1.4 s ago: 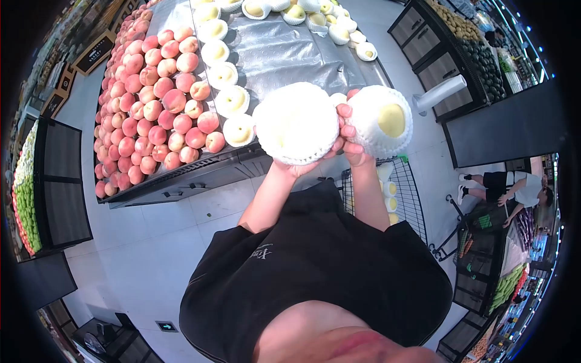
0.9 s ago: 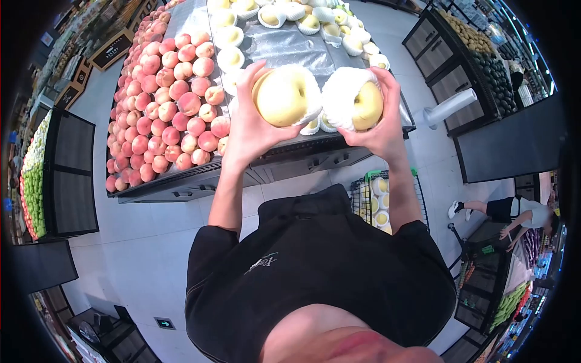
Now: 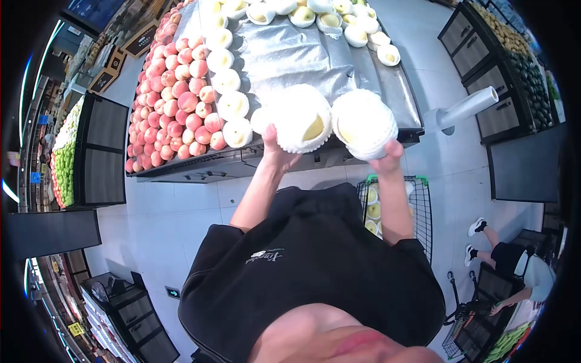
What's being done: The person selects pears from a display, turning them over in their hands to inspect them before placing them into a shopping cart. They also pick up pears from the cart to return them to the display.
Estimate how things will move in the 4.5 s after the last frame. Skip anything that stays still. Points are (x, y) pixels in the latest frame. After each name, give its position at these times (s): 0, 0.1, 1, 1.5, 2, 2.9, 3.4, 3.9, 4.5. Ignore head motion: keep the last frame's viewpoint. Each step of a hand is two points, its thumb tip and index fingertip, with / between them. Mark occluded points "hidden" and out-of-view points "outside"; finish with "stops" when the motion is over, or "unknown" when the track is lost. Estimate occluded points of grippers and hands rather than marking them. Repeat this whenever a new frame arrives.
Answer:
yellow pear in white foam net: (301, 119) (300, 127) (327, 134) (262, 130) (253, 117) (393, 82) (404, 107) (398, 116) (396, 116)
yellow pear in white foam net: (365, 124) (371, 132) (375, 137) (283, 107) (294, 93) (411, 101) (420, 109) (414, 109) (413, 105)
left hand: (269, 126)/(298, 99) (273, 127)/(319, 116) (302, 120)/(346, 124) (234, 126)/(273, 120) (231, 114)/(263, 107) (395, 92)/(394, 70) (400, 118)/(407, 97) (389, 121)/(405, 111) (387, 122)/(404, 110)
right hand: (388, 141)/(365, 99) (405, 138)/(350, 115) (390, 142)/(359, 132) (325, 109)/(281, 115) (328, 98)/(303, 95) (402, 116)/(411, 96) (415, 125)/(414, 102) (412, 124)/(408, 104) (410, 122)/(407, 100)

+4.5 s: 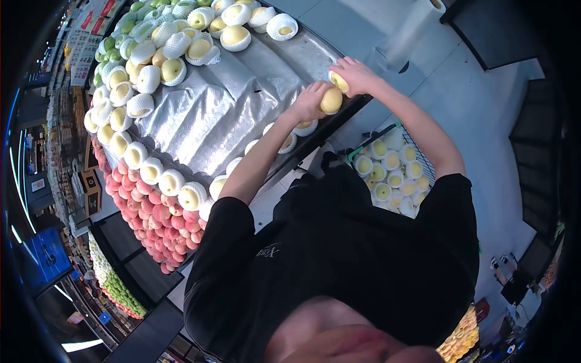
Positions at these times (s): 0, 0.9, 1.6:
yellow pear in white foam net: (330, 100) (315, 104) (315, 104)
yellow pear in white foam net: (340, 80) (328, 89) (311, 96)
left hand: (326, 113)/(334, 87) (284, 194)/(286, 176) (294, 201)/(300, 188)
right hand: (350, 92)/(332, 69) (327, 72)/(329, 69) (394, 164)/(394, 158)

